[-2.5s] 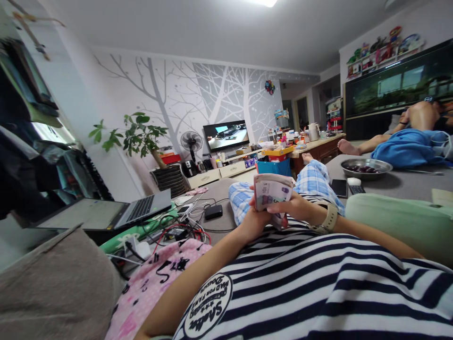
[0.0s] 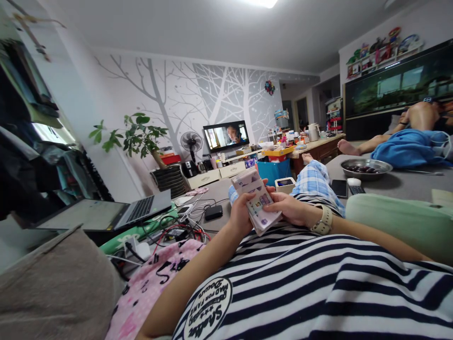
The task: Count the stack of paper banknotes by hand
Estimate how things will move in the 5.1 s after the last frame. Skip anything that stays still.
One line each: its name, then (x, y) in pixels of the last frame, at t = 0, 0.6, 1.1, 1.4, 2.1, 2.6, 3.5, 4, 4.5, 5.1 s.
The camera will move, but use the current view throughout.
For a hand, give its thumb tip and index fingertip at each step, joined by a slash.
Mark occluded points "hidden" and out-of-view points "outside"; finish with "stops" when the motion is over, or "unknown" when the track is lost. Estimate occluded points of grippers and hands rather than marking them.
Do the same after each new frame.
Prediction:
stack of paper banknotes: (256, 199) (248, 196) (249, 200) (257, 204) (260, 198) (261, 194) (260, 181) (258, 189) (256, 187) (272, 195)
left hand: (257, 195)/(267, 181) (257, 204)/(262, 184) (259, 213)/(270, 196) (262, 215)/(275, 203) (268, 206)/(269, 205) (271, 208)/(265, 179) (260, 188)/(259, 180) (259, 192)/(261, 183) (252, 190)/(257, 184) (266, 192)/(273, 193)
right hand: (264, 212)/(258, 204) (273, 212)/(272, 212) (283, 174)/(281, 176) (284, 173)/(283, 174) (270, 204)/(266, 206) (278, 191)/(272, 192) (272, 192)/(275, 190) (268, 197)/(270, 194) (269, 196)/(270, 183) (274, 189)/(268, 190)

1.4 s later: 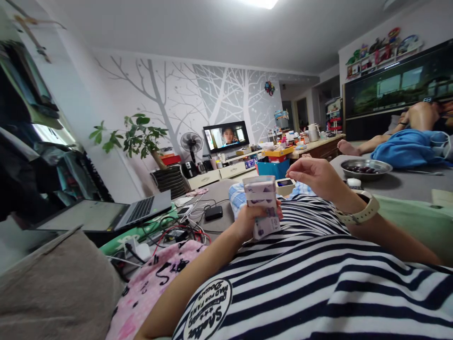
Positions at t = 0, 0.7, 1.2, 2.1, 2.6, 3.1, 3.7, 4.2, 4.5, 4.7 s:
stack of paper banknotes: (263, 205) (265, 199) (267, 195) (264, 182) (263, 190) (261, 188) (276, 196) stops
left hand: (267, 216)/(280, 204) (273, 207)/(273, 206) (277, 209)/(270, 180) (265, 189)/(264, 182) (265, 194)/(265, 184) (258, 191)/(261, 185) (271, 193)/(277, 194) stops
right hand: (289, 175)/(287, 175) (275, 205)/(271, 207) (283, 192)/(277, 193) (276, 194)/(279, 191) (273, 198)/(274, 195) (273, 197)/(275, 184) (279, 190)/(273, 191) (282, 187)/(277, 187) stops

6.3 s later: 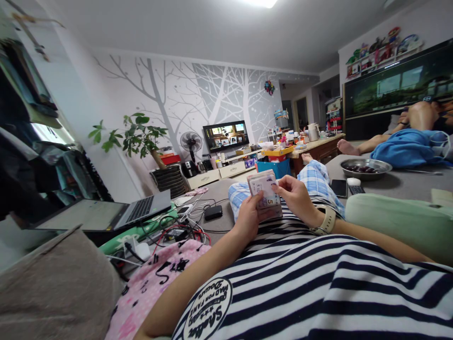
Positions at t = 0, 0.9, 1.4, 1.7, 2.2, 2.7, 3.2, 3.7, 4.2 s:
right hand: (272, 186)/(279, 191) (272, 191)/(272, 194) (274, 190)/(275, 200) (277, 188)/(276, 203) (273, 187)/(278, 194) (275, 186)/(278, 198) (274, 189)/(277, 199) (275, 188)/(279, 200) (275, 186)/(277, 195)

